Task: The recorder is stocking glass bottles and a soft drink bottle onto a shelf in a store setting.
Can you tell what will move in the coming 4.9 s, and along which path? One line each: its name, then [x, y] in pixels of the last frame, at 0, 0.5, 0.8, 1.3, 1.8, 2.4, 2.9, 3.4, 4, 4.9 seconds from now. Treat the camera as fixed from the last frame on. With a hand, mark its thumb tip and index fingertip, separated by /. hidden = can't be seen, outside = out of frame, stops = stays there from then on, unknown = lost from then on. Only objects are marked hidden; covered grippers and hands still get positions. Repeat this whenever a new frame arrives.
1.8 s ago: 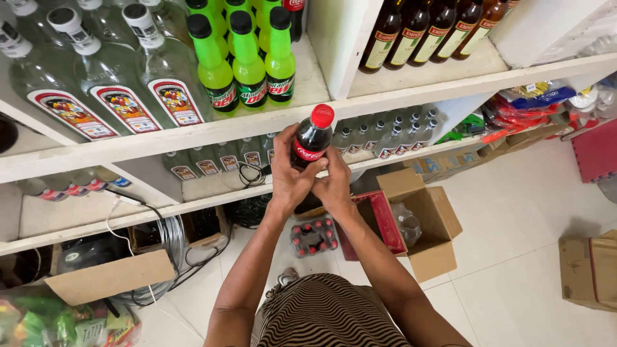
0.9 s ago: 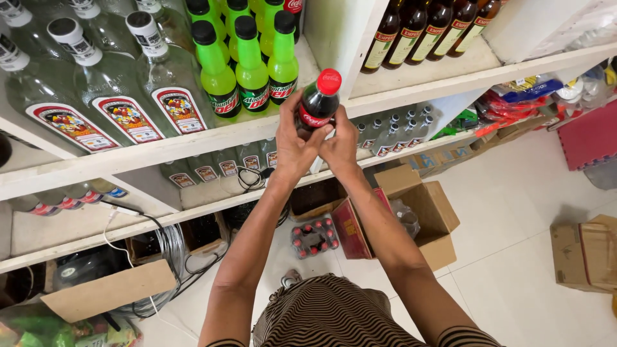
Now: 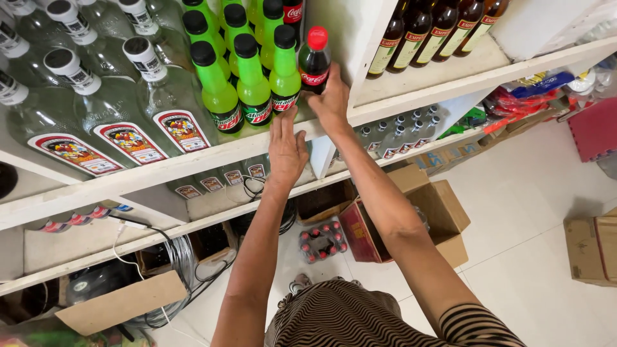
small Coca-Cola bottle with red cap: [313, 66] [310, 48] [309, 48] [307, 41] [304, 33] [303, 33] stops
left hand: [302, 134]/[293, 106] [301, 135]/[296, 108] [301, 135]/[296, 108] [299, 136]/[296, 107] [300, 136]/[296, 107] [300, 141]/[305, 102] [300, 141]/[309, 103] stops
right hand: [306, 91]/[322, 65] [310, 85]/[322, 48] [307, 86]/[325, 59] [307, 97]/[300, 79] [308, 96]/[300, 75] [309, 92]/[299, 74] [307, 93]/[297, 71] [308, 96]/[301, 65] stops

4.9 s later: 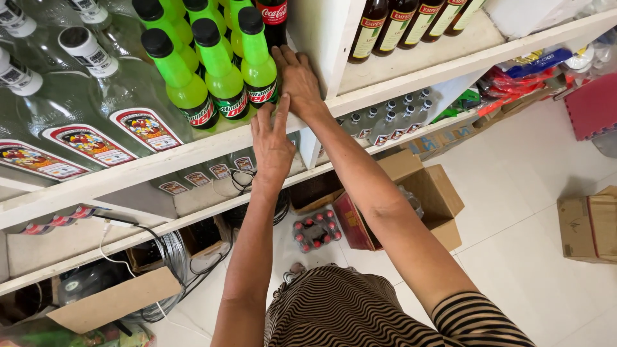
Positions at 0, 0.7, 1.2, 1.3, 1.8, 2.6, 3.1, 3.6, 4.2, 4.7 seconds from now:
small Coca-Cola bottle with red cap: [274, 15] [275, 15] [278, 28] [278, 32] [279, 39] [283, 40] [283, 39] [282, 51] hidden hidden
left hand: [280, 134]/[285, 95] [281, 134]/[286, 96] [282, 133]/[286, 95] [282, 134]/[286, 95] [283, 133]/[284, 96] [284, 125]/[275, 94] [283, 126]/[274, 94] [283, 123]/[274, 94] [283, 127]/[279, 106] unknown
right hand: [279, 78]/[275, 46] [281, 76]/[276, 45] [286, 78]/[275, 52] [289, 75]/[280, 57] [292, 80]/[281, 57] [292, 77]/[278, 54] [291, 74]/[279, 50] [296, 95]/[292, 85] [333, 180]/[333, 176] [359, 208]/[356, 213]

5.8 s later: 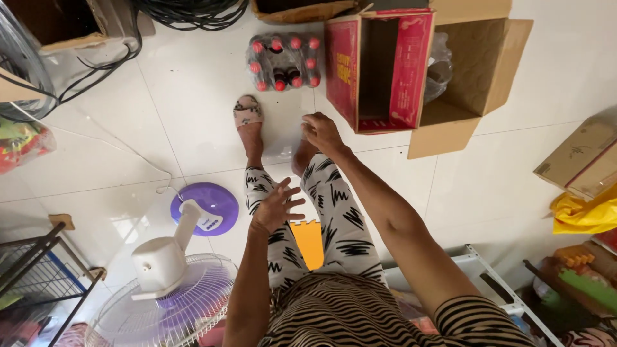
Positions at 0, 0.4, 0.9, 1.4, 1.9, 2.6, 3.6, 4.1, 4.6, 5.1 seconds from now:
small Coca-Cola bottle with red cap: [281, 80] [281, 80] [281, 80] [281, 80] [289, 76] [289, 86] [293, 119] [285, 144] [270, 161] [264, 145]
left hand: [281, 189]/[289, 180] [268, 175]/[285, 163] [262, 158]/[281, 144] [263, 153]/[282, 140] [265, 152]/[285, 140] [263, 152]/[282, 142] [273, 175]/[260, 151] [291, 196]/[268, 161] [272, 195]/[247, 170] [259, 205]/[230, 183]
right hand: [303, 124]/[303, 117] [297, 106]/[297, 89] [288, 98]/[287, 75] [287, 93]/[284, 70] [288, 89]/[285, 79] [290, 97]/[293, 88] [305, 157]/[317, 146] [303, 201]/[318, 193] [293, 247]/[286, 241] [262, 299]/[259, 262]

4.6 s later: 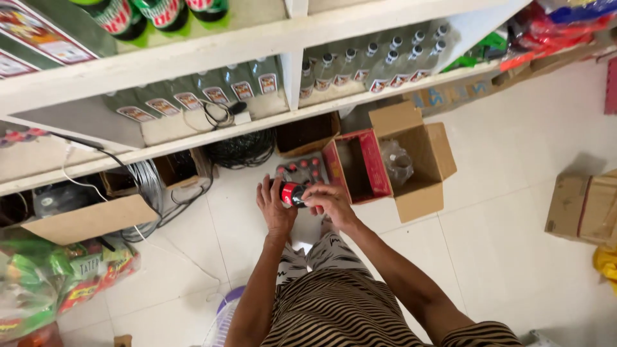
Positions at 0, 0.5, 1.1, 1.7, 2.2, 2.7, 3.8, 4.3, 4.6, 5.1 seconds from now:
small Coca-Cola bottle with red cap: [293, 195] [285, 179] [284, 146] [280, 135] [281, 146] [280, 123] [268, 73] [263, 67] [265, 46] outside
left hand: [296, 200]/[280, 176] [288, 184]/[273, 163] [297, 176]/[291, 150] [280, 172]/[289, 147] [245, 166]/[307, 173] [251, 147]/[272, 135] [239, 96]/[261, 86] [237, 90]/[258, 85] [242, 101]/[251, 84] [244, 105]/[260, 112]
right hand: [309, 200]/[305, 199] [293, 189]/[290, 173] [286, 133]/[290, 109] [280, 94]/[281, 75] [287, 97]/[288, 85] [278, 84]/[293, 69] [262, 52]/[276, 8] [254, 40]/[271, 8] [256, 21]/outside outside

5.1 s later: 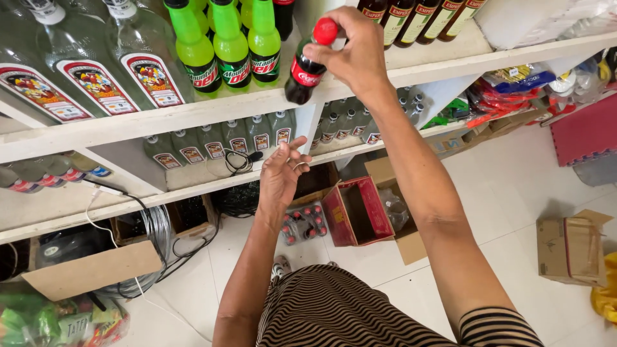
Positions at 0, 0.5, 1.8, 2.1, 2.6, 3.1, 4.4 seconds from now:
small Coca-Cola bottle with red cap: [308, 66] [303, 35] [292, 10] [291, 11] [295, 7] [296, 11] [294, 25]
left hand: [285, 146]/[296, 151] [309, 109]/[290, 81] [320, 74]/[292, 49] [319, 75]/[290, 51] [319, 78]/[295, 48] [318, 77]/[301, 46] [316, 78]/[292, 49]
right hand: [308, 51]/[323, 27] [301, 14]/outside outside outside [291, 12]/outside [294, 30]/outside [310, 61]/[313, 36]

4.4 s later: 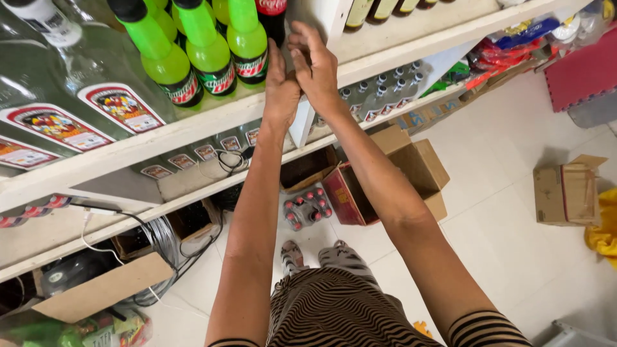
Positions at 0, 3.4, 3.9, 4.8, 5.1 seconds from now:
left hand: [303, 70]/[272, 37] [283, 124]/[285, 122] [293, 191]/[277, 170] [336, 198]/[319, 189] [318, 204]/[310, 192]
right hand: [295, 51]/[296, 23] [334, 221]/[332, 221] [343, 213]/[337, 225] [325, 190]/[311, 187] [330, 196]/[306, 210]

